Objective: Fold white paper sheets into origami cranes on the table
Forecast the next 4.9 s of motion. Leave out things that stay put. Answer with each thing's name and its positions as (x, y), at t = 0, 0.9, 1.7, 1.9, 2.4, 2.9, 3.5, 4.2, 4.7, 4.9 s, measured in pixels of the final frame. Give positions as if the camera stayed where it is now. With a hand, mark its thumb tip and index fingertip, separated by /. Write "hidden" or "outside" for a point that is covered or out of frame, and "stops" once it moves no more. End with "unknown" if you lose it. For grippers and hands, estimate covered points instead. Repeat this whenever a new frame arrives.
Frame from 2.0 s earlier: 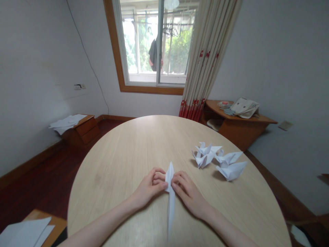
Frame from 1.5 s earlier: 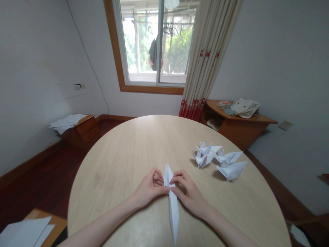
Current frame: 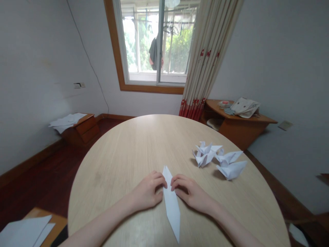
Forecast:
white origami crane: (170, 193) (170, 183) (168, 182) (168, 181) (168, 182) (168, 179) (169, 177) stops
left hand: (162, 192)/(168, 191) (166, 191)/(166, 190) (164, 185)/(166, 174) (165, 185)/(167, 174) (169, 194)/(169, 173) (168, 188)/(167, 175) (169, 188)/(167, 168) (168, 181)/(166, 173) (169, 182)/(167, 184) (169, 183)/(168, 183)
right hand: (177, 190)/(172, 194) (174, 192)/(171, 192) (173, 186)/(164, 173) (172, 186)/(165, 174) (172, 186)/(165, 173) (173, 182)/(173, 182) (173, 179)/(177, 187) (174, 179)/(177, 185) (175, 180)/(176, 179) (175, 180)/(176, 182)

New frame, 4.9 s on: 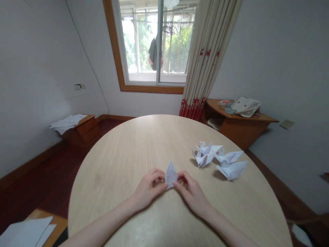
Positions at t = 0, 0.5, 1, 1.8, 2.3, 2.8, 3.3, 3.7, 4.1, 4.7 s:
white origami crane: (171, 176) (170, 177) (169, 178) (168, 173) (171, 176) (171, 181) (171, 186) (170, 187) (170, 188) (170, 191)
left hand: (169, 183)/(168, 184) (172, 189)/(172, 186) (169, 186)/(169, 185) (167, 182)/(162, 171) (167, 183)/(165, 174) (166, 181)/(167, 180) (166, 182)/(165, 184) (169, 184)/(170, 187) (166, 181)/(170, 186) (169, 183)/(169, 190)
right hand: (175, 181)/(176, 182) (173, 184)/(172, 186) (171, 189)/(170, 187) (172, 185)/(171, 182) (173, 182)/(171, 183) (173, 185)/(171, 185) (171, 191)/(170, 187) (171, 192)/(170, 193) (174, 183)/(173, 194) (171, 185)/(173, 194)

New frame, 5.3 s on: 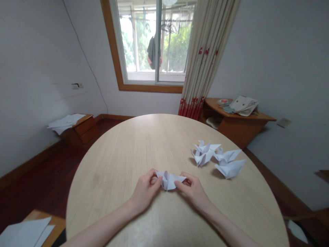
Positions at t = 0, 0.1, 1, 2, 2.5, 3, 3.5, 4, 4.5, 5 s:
white origami crane: (169, 181) (169, 181) (167, 179) (168, 170) (168, 173) (169, 174) (168, 177) stops
left hand: (163, 177)/(160, 182) (162, 177)/(159, 182) (159, 170)/(158, 179) (149, 161)/(149, 172) (150, 164)/(150, 176) (154, 168)/(156, 181) (153, 169)/(152, 187) (159, 176)/(160, 169) (162, 181)/(166, 174) (160, 180)/(164, 184)
right hand: (174, 182)/(180, 186) (175, 183)/(182, 188) (176, 174)/(176, 179) (184, 166)/(189, 174) (183, 166)/(185, 173) (180, 175)/(178, 170) (179, 176)/(177, 176) (180, 175)/(178, 176) (180, 175)/(177, 179) (178, 174)/(179, 183)

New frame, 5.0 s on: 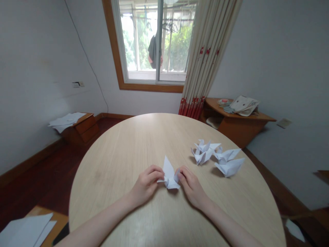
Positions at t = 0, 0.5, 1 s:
left hand: (161, 177)/(165, 182) (159, 177)/(165, 179) (164, 177)/(163, 169)

